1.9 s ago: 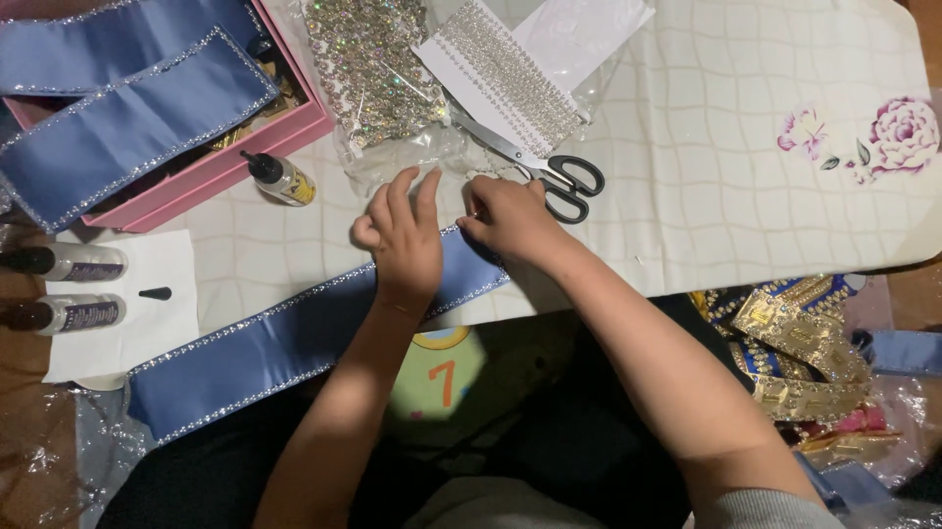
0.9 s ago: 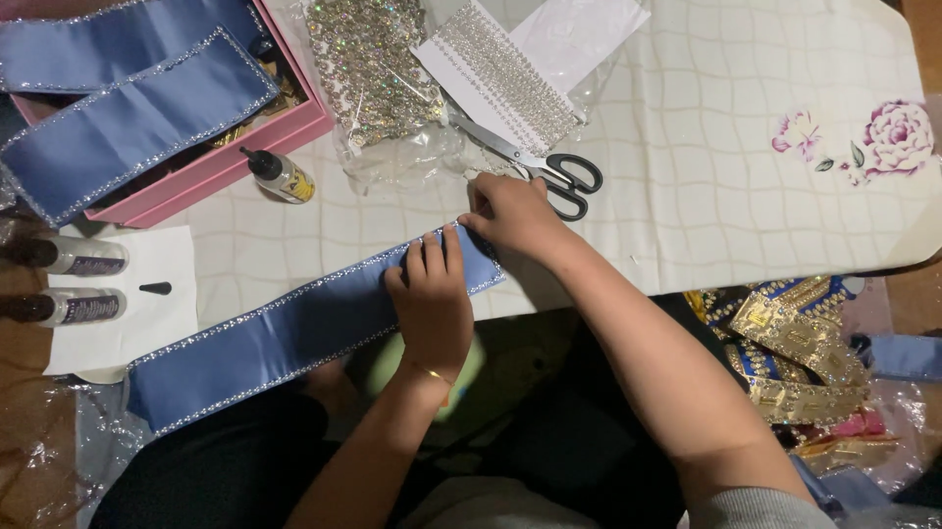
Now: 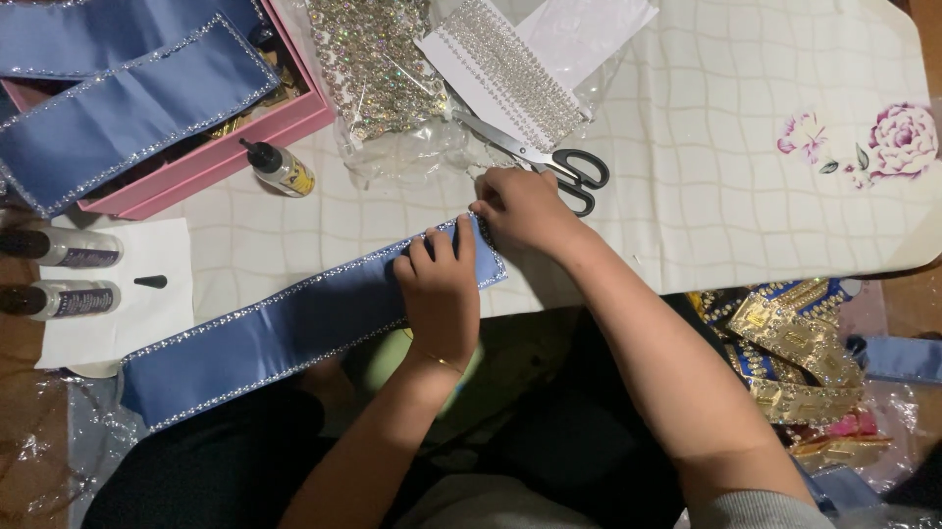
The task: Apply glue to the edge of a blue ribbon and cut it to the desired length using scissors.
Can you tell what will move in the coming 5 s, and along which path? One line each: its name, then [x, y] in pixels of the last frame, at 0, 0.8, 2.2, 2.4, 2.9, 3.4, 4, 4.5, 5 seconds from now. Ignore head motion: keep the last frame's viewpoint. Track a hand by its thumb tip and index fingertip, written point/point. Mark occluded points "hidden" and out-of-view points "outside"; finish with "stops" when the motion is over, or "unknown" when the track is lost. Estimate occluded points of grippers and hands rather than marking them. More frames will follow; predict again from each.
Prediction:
black-handled scissors: [543, 157] [543, 157] [539, 168] [533, 214] [511, 316] [511, 307] [511, 302] stops
left hand: [447, 246]/[464, 216] [449, 243]/[466, 215] [444, 251]/[456, 216] [443, 251]/[456, 218] [446, 260]/[465, 223] [460, 238]/[457, 245] [463, 226]/[455, 224] [463, 223]/[464, 218] [468, 219]/[463, 218]
right hand: [475, 208]/[488, 205] [481, 207]/[494, 202] [554, 213]/[570, 186] [520, 267]/[535, 229] [517, 327]/[521, 354] [517, 322]/[522, 347] [516, 323]/[524, 347] [514, 323]/[521, 348] [519, 317]/[520, 342]

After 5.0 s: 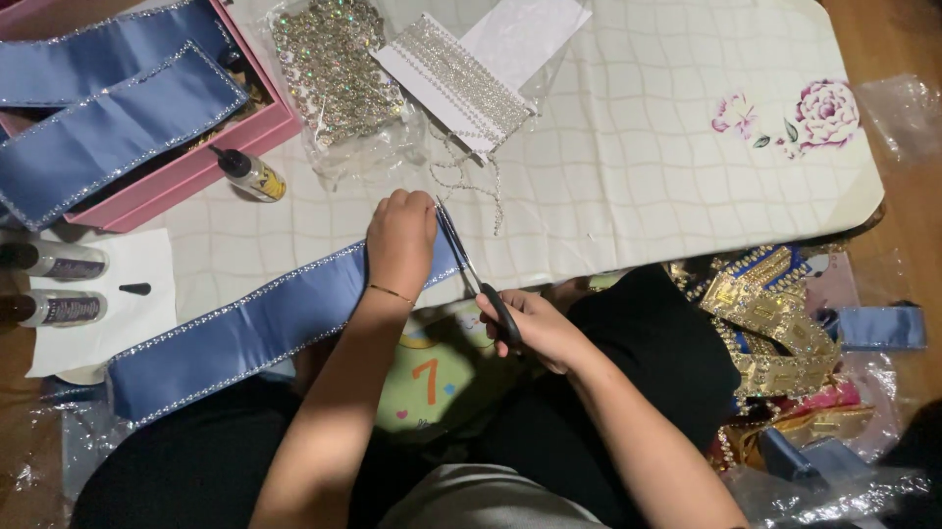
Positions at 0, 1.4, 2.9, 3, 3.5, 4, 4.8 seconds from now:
black-handled scissors: [471, 275] [464, 266] [459, 256] [459, 256] [503, 220] [525, 176] [528, 174]
right hand: [482, 296]/[488, 323] [467, 281]/[479, 310] [455, 274]/[474, 304] [457, 276]/[475, 303] [492, 253]/[519, 266] [523, 213]/[557, 215] [453, 213]/[444, 207]

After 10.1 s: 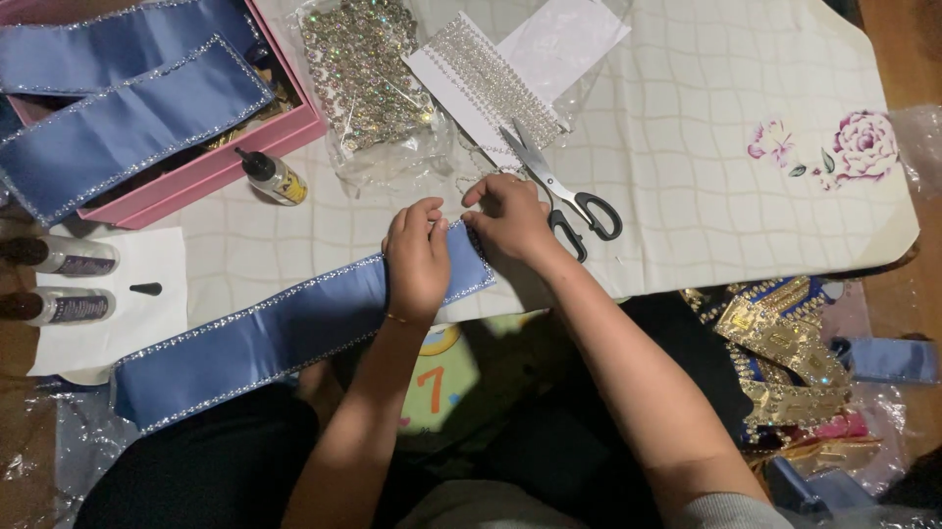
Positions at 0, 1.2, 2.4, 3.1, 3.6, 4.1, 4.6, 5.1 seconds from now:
left hand: [445, 223]/[441, 204] [386, 246]/[391, 240] [397, 280]/[402, 253] [396, 275]/[399, 273] [348, 321]/[341, 287] [334, 343]/[300, 301] [324, 343]/[300, 298] [318, 339]/[295, 293]
right hand: [467, 220]/[472, 207] [422, 237]/[422, 237] [421, 264]/[400, 246] [423, 262]/[405, 239] [423, 254]/[409, 233] [316, 318]/[294, 302] [317, 311]/[297, 292] [315, 307]/[291, 289]

